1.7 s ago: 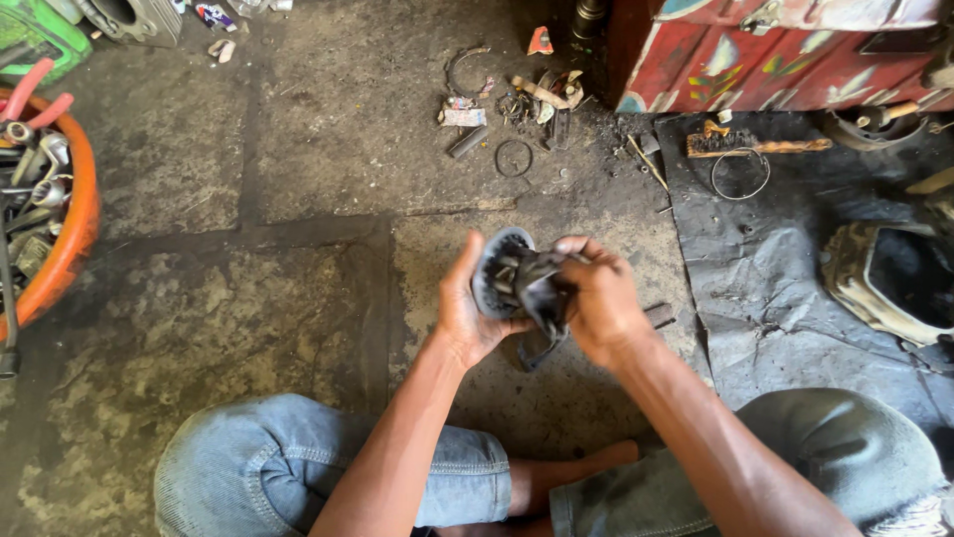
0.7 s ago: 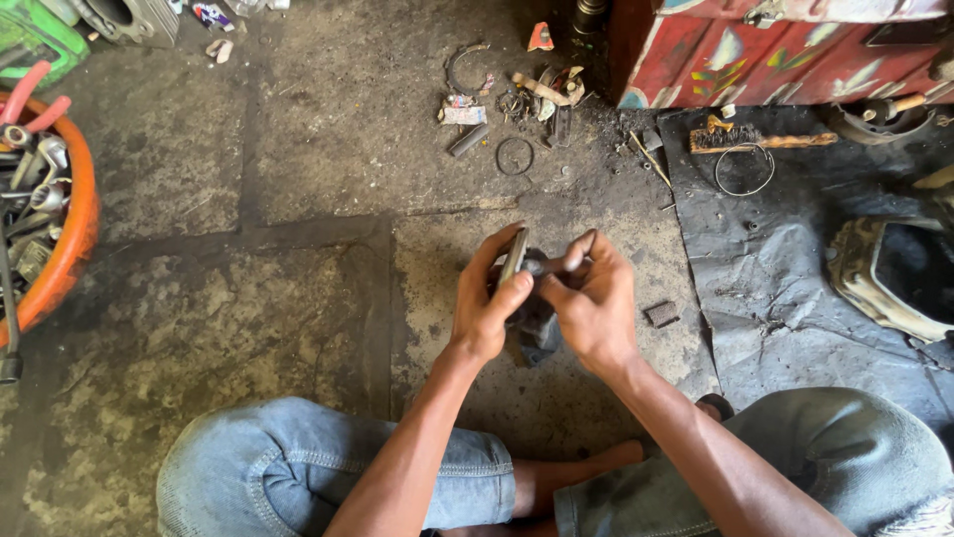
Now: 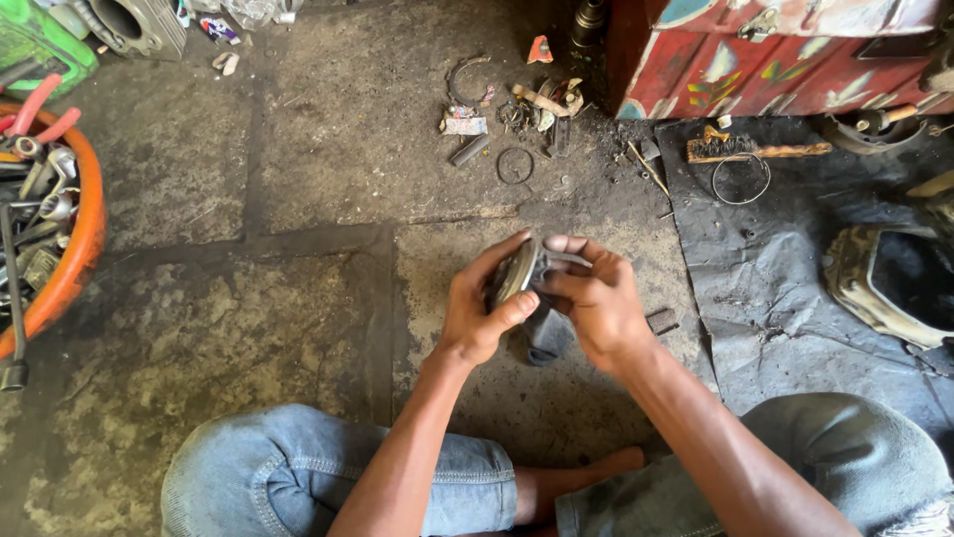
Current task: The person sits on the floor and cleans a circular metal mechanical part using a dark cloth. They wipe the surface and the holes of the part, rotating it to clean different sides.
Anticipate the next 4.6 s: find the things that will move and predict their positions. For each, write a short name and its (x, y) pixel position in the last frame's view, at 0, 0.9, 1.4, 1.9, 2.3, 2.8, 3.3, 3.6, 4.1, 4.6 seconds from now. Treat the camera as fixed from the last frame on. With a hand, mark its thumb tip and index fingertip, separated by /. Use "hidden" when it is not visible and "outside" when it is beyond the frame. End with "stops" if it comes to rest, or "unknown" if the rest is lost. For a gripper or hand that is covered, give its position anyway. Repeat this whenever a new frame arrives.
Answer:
round metal clutch plate with posts: (516, 277) (523, 288) (526, 288) (514, 273) (477, 272) (488, 292) (496, 277) (515, 280) (521, 289) (511, 280)
dark cloth rag: (546, 322) (547, 331) (545, 329) (548, 300) (572, 288) (561, 306) (558, 299) (545, 306) (541, 322) (549, 286)
left hand: (531, 304)/(523, 233) (520, 264)/(534, 253) (521, 266)/(538, 251) (498, 255)/(524, 237) (404, 231)/(522, 228) (416, 264)/(535, 265) (461, 271)/(534, 237) (504, 265)/(537, 245) (518, 281)/(540, 258) (493, 250)/(531, 246)
right hand: (547, 276)/(549, 243) (554, 275)/(574, 244) (557, 272)/(581, 234) (576, 255)/(594, 227) (604, 239)/(616, 220) (570, 264)/(577, 244) (585, 252)/(589, 233) (576, 268)/(577, 233) (575, 288)/(555, 219) (578, 272)/(582, 212)

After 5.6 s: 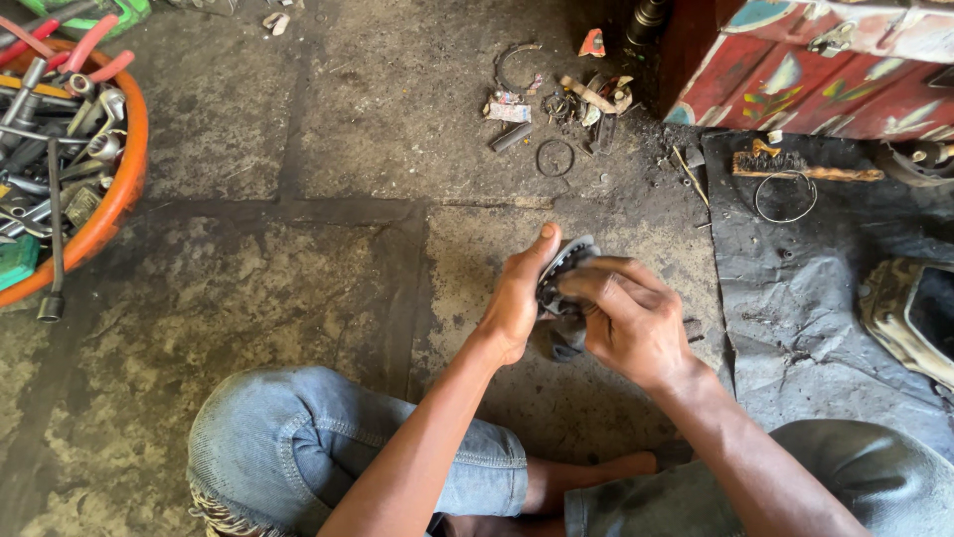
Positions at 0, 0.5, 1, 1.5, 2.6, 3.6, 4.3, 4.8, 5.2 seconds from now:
left hand: (542, 232)/(578, 268) (544, 235)/(591, 270) (545, 243)/(590, 278) (554, 239)/(589, 263) (544, 232)/(577, 265) (551, 242)/(579, 247) (556, 250)/(578, 259) (544, 247)/(567, 274) (546, 249)/(563, 278)
right hand: (598, 295)/(570, 286) (580, 338)/(563, 317) (581, 328)/(564, 314) (573, 332)/(566, 318) (590, 328)/(577, 320) (603, 270)/(596, 255) (598, 289)/(593, 266) (600, 285)/(584, 261) (597, 285)/(589, 259)

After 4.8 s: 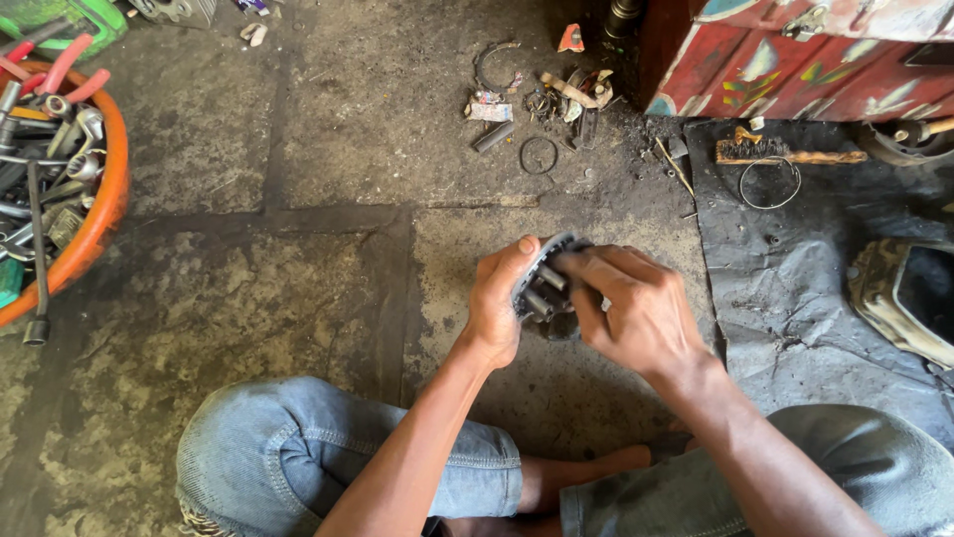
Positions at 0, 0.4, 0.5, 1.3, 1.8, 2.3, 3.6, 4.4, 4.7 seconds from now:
round metal clutch plate with posts: (544, 277) (545, 280) (546, 282) (511, 264) (532, 275) (544, 285) (509, 250) (502, 248) (498, 247)
dark cloth rag: (563, 318) (559, 319) (560, 319) (587, 283) (571, 311) (592, 306) (544, 300) (571, 288) (557, 299)
left hand: (525, 244)/(551, 270) (528, 247)/(547, 275) (529, 248)/(557, 268) (447, 226)/(551, 234) (494, 240)/(547, 251) (509, 252)/(548, 269) (453, 222)/(516, 217) (441, 220)/(505, 208) (438, 216)/(511, 204)
right hand: (582, 280)/(565, 257) (579, 280)/(570, 254) (584, 280)/(578, 260) (613, 249)/(609, 241) (587, 276)/(582, 256) (588, 270)/(603, 266) (563, 290)/(549, 252) (606, 265)/(592, 261) (582, 274)/(569, 265)

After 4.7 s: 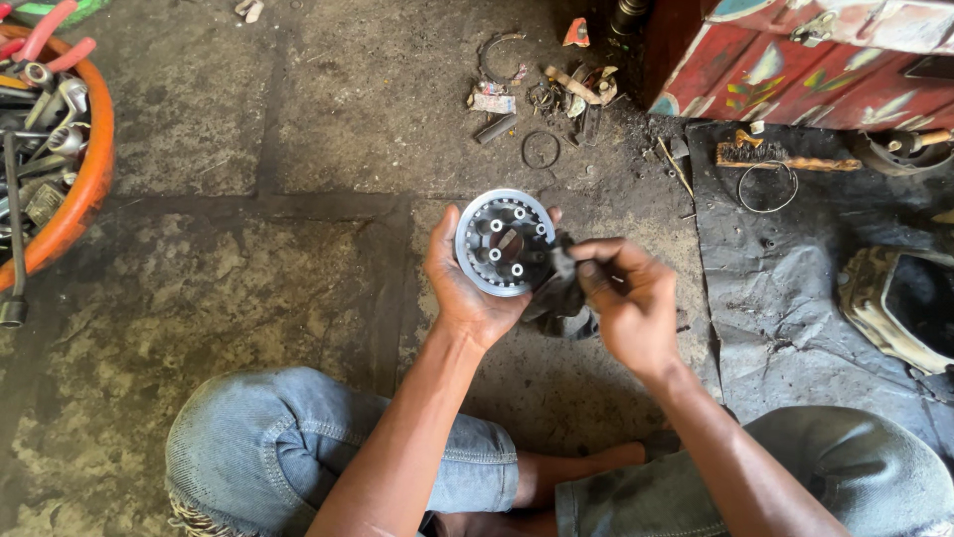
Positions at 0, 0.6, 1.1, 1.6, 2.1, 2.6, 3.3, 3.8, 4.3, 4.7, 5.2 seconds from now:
round metal clutch plate with posts: (505, 242) (513, 252) (511, 249) (511, 246) (504, 246) (510, 247) (497, 241) (506, 241) (524, 260) (528, 263) (520, 262)
dark cloth rag: (562, 295) (537, 302) (515, 302) (519, 302) (541, 305) (521, 309) (564, 299) (540, 290) (532, 313) stops
left hand: (445, 207)/(520, 197) (467, 214)/(536, 202) (466, 229)/(524, 198) (471, 219)/(526, 197) (450, 221)/(522, 192) (466, 225)/(528, 201) (441, 206)/(517, 184) (460, 212)/(525, 192) (504, 234)/(543, 219) (511, 239)/(536, 251) (505, 235)/(531, 248)
right hand: (588, 271)/(576, 262) (547, 313)/(535, 289) (528, 326)/(510, 285) (536, 312)/(522, 280) (557, 305)/(538, 282) (535, 306)/(503, 283) (606, 279)/(578, 268) (570, 290)/(554, 269) (538, 305)/(544, 296) (532, 308)/(538, 316) (560, 313)/(533, 302)

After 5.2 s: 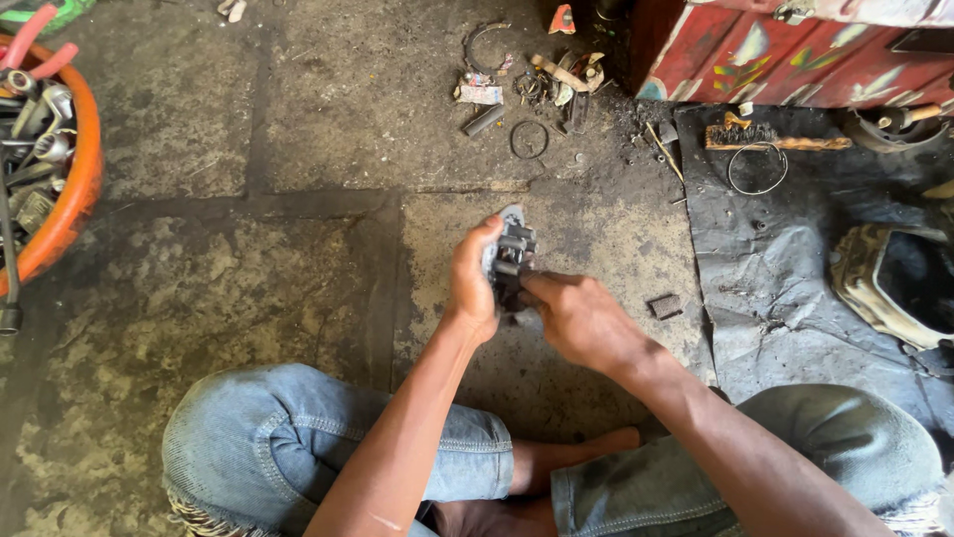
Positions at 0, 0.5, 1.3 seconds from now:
round metal clutch plate with posts: (508, 251) (524, 246) (484, 228)
left hand: (492, 224)/(520, 236) (521, 225)/(541, 205) (440, 193)/(508, 187)
right hand: (551, 300)/(523, 290) (558, 298)/(537, 291) (549, 287)/(548, 280)

